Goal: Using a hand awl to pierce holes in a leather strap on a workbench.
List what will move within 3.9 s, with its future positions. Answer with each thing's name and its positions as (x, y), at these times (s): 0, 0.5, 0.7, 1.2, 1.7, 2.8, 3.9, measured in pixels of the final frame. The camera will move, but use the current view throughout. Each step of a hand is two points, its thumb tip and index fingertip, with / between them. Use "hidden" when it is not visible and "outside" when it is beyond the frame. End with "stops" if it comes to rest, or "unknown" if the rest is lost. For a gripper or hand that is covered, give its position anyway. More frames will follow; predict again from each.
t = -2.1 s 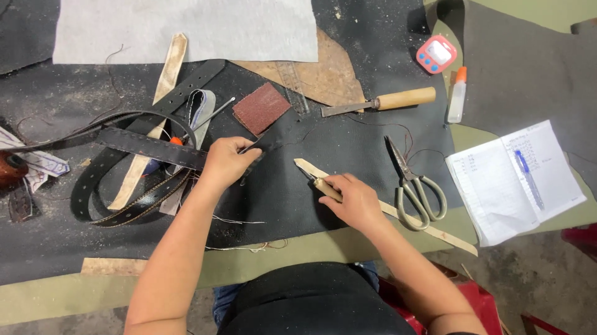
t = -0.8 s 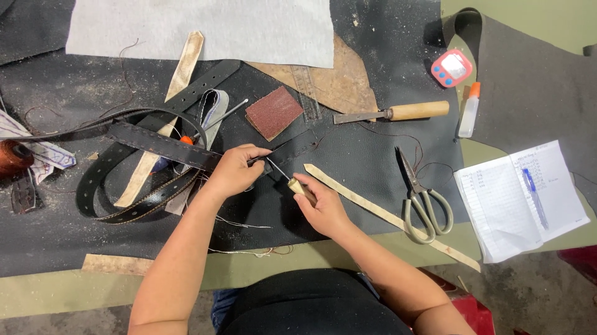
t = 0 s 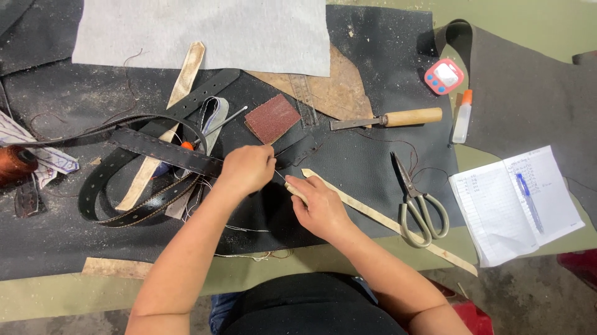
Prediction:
wooden-handled awl: (292, 189) (291, 188) (289, 189) (313, 205) (314, 201) (319, 209) (313, 208)
black leather strap with loose threads: (215, 167) (226, 173) (227, 173) (255, 192) (229, 184) (235, 195) (269, 203)
left hand: (271, 160)/(271, 163) (279, 159)/(274, 165) (281, 162)/(275, 167) (270, 158)/(276, 166) (292, 188)/(295, 187) (306, 186)/(303, 189) (258, 163)/(254, 163)
right hand: (295, 197)/(287, 181) (294, 196)/(287, 177) (291, 196)/(284, 175) (311, 212)/(307, 193) (313, 211)/(316, 188) (314, 217)/(317, 197) (311, 218)/(312, 196)

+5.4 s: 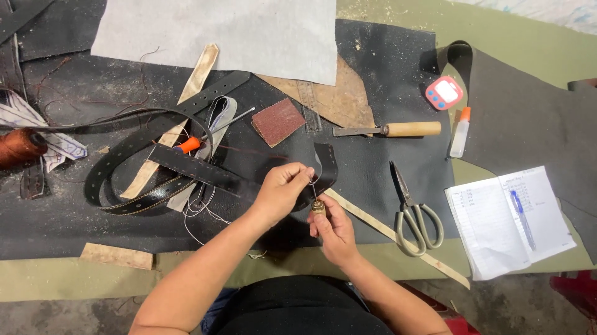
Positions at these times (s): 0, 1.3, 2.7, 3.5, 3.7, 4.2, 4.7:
wooden-handled awl: (318, 207) (318, 221) (320, 226) (320, 227) (318, 230) (318, 232) (314, 203)
black leather strap with loose threads: (254, 193) (238, 186) (238, 187) (241, 187) (244, 189) (240, 192) (235, 200)
left hand: (306, 170)/(311, 182) (304, 175)/(301, 180) (305, 191)/(296, 193) (307, 195)/(306, 196) (303, 197)/(300, 200) (301, 188)/(300, 197) (289, 164)/(294, 174)
right hand: (320, 216)/(316, 199) (313, 231)/(310, 208) (323, 233)/(310, 214) (324, 239)/(310, 216) (322, 242)/(309, 220) (321, 243)/(309, 219) (309, 212)/(311, 191)

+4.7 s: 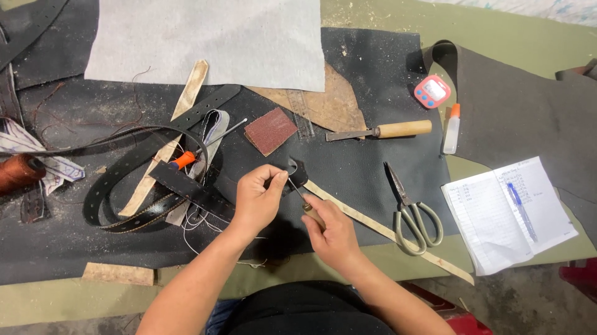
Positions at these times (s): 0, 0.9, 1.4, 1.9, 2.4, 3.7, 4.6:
wooden-handled awl: (309, 208) (313, 214) (313, 217) (321, 219) (320, 216) (317, 223) (333, 179)
black leather strap with loose threads: (230, 210) (227, 208) (226, 208) (221, 208) (230, 213) (226, 217) (216, 214)
left hand: (281, 172)/(288, 181) (289, 170)/(294, 173) (287, 169)/(292, 171) (291, 177)/(296, 182) (291, 179)/(299, 186) (285, 176)/(290, 182) (293, 198)/(300, 206)
right hand: (305, 218)/(306, 197) (312, 221)/(306, 203) (311, 227)/(307, 208) (317, 230)/(314, 210) (316, 225)/(315, 206) (322, 228)/(304, 211) (320, 189)/(314, 170)

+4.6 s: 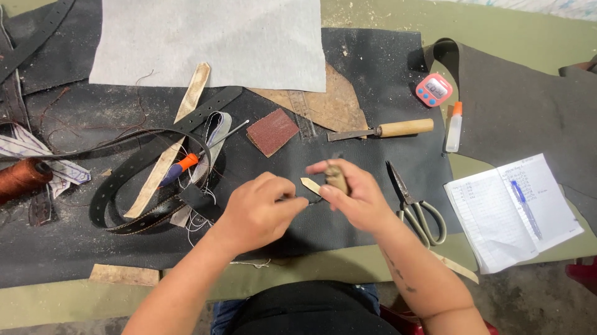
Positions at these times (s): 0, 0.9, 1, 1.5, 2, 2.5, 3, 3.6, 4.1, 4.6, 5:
wooden-handled awl: (335, 178) (321, 179) (310, 190) (327, 182) (361, 181) (316, 220) (316, 219) (310, 219) (308, 218) (313, 199) (315, 215)
black leather strap with loose threads: (220, 214) (249, 185) (247, 186) (236, 186) (241, 168) (268, 203) (274, 206) (248, 186) (249, 184) (252, 187) (248, 177)
left hand: (296, 197)/(303, 205) (284, 206)/(287, 209) (284, 210)/(285, 213) (288, 206)/(288, 207) (277, 183)/(281, 182) (270, 178)/(281, 184) (277, 181)/(287, 189) (288, 186)/(287, 190) (285, 194)/(287, 194) (304, 187)/(307, 185) (289, 170)/(295, 174)
right hand: (322, 188)/(316, 170) (297, 191)/(296, 192) (293, 199)/(292, 198) (303, 185)/(301, 187) (337, 188)/(333, 171) (320, 230)/(309, 208) (320, 228)/(309, 207) (314, 226)/(306, 208) (311, 224)/(303, 204) (316, 207)/(309, 188) (312, 223)/(308, 208)

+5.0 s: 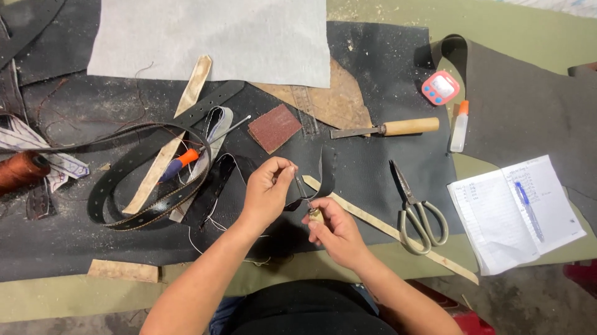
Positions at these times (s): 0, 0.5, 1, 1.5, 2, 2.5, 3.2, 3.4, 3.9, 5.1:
wooden-handled awl: (315, 215) (320, 207) (323, 219) (318, 218) (318, 220) (315, 230) (309, 232) (309, 234) (309, 237) (316, 236)
black leather strap with loose threads: (248, 175) (254, 177) (253, 191) (252, 194) (252, 184) (253, 186) (247, 193) (248, 194) (244, 197) (249, 202)
left hand: (290, 169)/(296, 173) (311, 191)/(311, 183) (311, 195)/(310, 190) (307, 186)/(310, 186) (307, 196)/(306, 195) (309, 186)/(306, 193) (303, 170)/(299, 180) (305, 171)/(301, 179) (301, 167)/(299, 175) (298, 215)/(298, 206)
right hand: (312, 222)/(308, 207) (319, 213)/(311, 195) (319, 215)/(310, 203) (315, 208)/(306, 191) (315, 219)/(309, 200) (310, 228)/(302, 207) (307, 237)/(297, 216) (306, 239)/(297, 216) (304, 242)/(296, 218) (312, 245)/(307, 220)

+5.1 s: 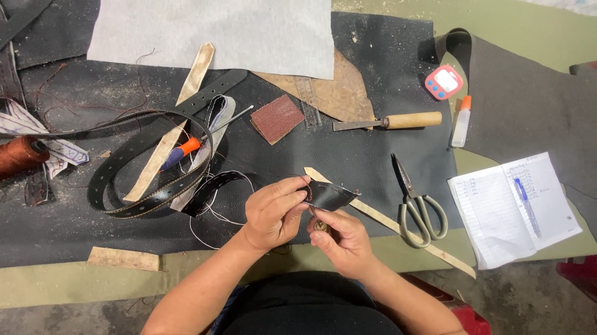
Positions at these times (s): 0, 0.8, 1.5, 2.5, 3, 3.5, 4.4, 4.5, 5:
wooden-handled awl: (320, 226) (320, 210) (321, 211) (326, 191) (322, 189) (382, 223) (319, 231) (321, 232) (308, 234)
black leather strap with loose threads: (254, 190) (242, 187) (242, 188) (267, 193) (267, 195) (246, 187) (259, 198) (262, 198) (257, 204)
left hand: (303, 204)/(303, 195) (294, 171)/(300, 183) (295, 171)/(301, 184) (279, 161)/(282, 172) (275, 158)/(281, 166) (235, 141)/(246, 147) (260, 154)/(265, 159) (261, 155)/(267, 161) (261, 163)/(268, 168)
right hand: (315, 235)/(311, 210) (315, 215)/(311, 191) (314, 217)/(313, 190) (299, 191)/(304, 178) (298, 188)/(306, 194) (356, 220)/(366, 231) (307, 211)/(291, 179) (308, 210)/(294, 177) (296, 214)/(288, 174)

